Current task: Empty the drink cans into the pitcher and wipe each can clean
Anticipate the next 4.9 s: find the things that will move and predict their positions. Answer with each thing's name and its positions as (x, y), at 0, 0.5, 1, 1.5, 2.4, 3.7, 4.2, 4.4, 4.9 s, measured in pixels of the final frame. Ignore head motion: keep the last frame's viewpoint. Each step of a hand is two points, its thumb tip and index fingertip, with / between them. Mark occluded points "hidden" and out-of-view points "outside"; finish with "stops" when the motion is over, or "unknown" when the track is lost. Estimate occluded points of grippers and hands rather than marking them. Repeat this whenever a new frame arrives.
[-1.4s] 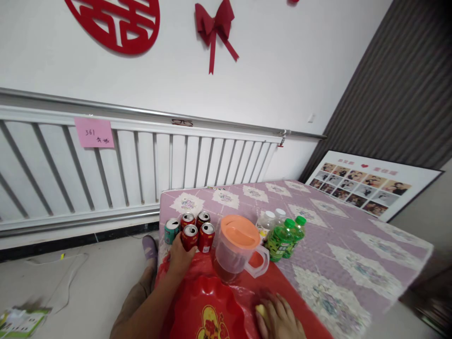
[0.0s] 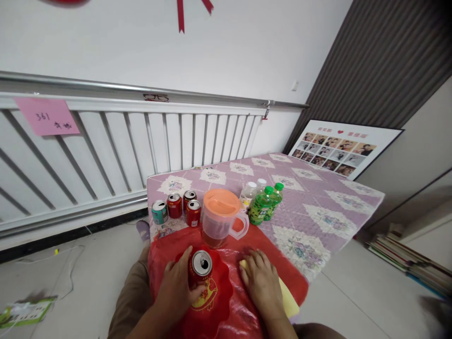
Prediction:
clear pitcher with orange lid: (220, 217) (220, 217) (220, 217) (220, 217) (216, 214) (247, 256) (241, 260) stops
right hand: (244, 264)/(243, 258) (243, 264)/(243, 257) (243, 264)/(243, 257) (256, 254)/(256, 247) (236, 207)/(237, 218) (262, 224)/(280, 241) (249, 227)/(271, 240) (244, 229)/(267, 240) (242, 228)/(261, 240)

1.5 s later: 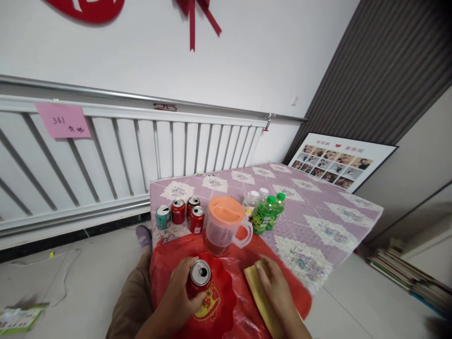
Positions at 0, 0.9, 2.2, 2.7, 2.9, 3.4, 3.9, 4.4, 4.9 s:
clear pitcher with orange lid: (223, 225) (220, 221) (253, 264) (247, 267) (246, 267) (246, 268) (244, 267) stops
right hand: (259, 264)/(258, 256) (241, 215)/(241, 226) (268, 232)/(286, 249) (256, 235)/(277, 248) (252, 236)/(273, 248) (249, 236)/(267, 248) (244, 236)/(259, 247) stops

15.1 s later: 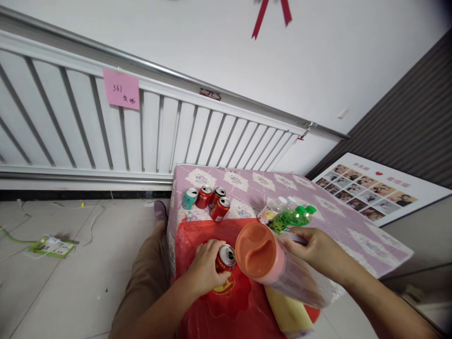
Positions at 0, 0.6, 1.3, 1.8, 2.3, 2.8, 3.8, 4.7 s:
red drink can: (225, 260) (225, 259) (225, 260) (225, 260) (224, 262) (223, 262) (221, 270) (223, 270)
clear pitcher with orange lid: (277, 266) (276, 266) (276, 267) (276, 263) (281, 238) (255, 219) stops
left hand: (225, 274)/(227, 246) (225, 274)/(227, 245) (225, 273)/(226, 244) (224, 273)/(226, 244) (221, 272)/(225, 245) (220, 275)/(225, 247) (220, 283)/(223, 252) (219, 283)/(225, 251)
right hand: (279, 238)/(297, 250) (279, 238)/(295, 250) (281, 242)/(292, 253) (295, 238)/(307, 254) (321, 226)/(321, 245) (284, 220)/(279, 230) (271, 286)/(275, 276) (268, 291)/(271, 280)

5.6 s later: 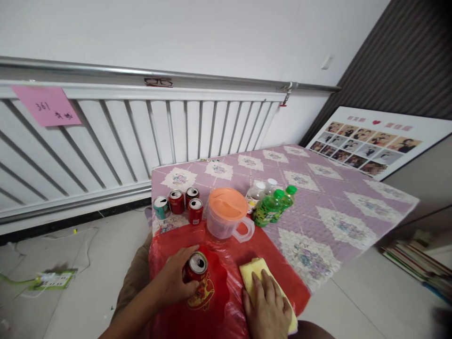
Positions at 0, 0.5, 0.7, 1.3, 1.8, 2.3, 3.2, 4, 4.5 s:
folded yellow cloth: (266, 293) (266, 293) (266, 293) (266, 293) (266, 293) (263, 295) (241, 311) (221, 300) (224, 308)
left hand: (191, 283)/(199, 247) (190, 284)/(199, 247) (191, 285)/(197, 247) (193, 287)/(198, 252) (193, 287)/(194, 257) (193, 289)/(194, 258) (190, 291)/(195, 258) (187, 292)/(196, 257) (183, 294)/(199, 258)
right hand: (249, 289)/(254, 275) (250, 288)/(254, 275) (250, 289)/(254, 275) (250, 289)/(255, 275) (250, 288)/(255, 275) (266, 281)/(270, 266) (246, 284)/(247, 266) (221, 280)/(225, 252) (223, 287)/(224, 262)

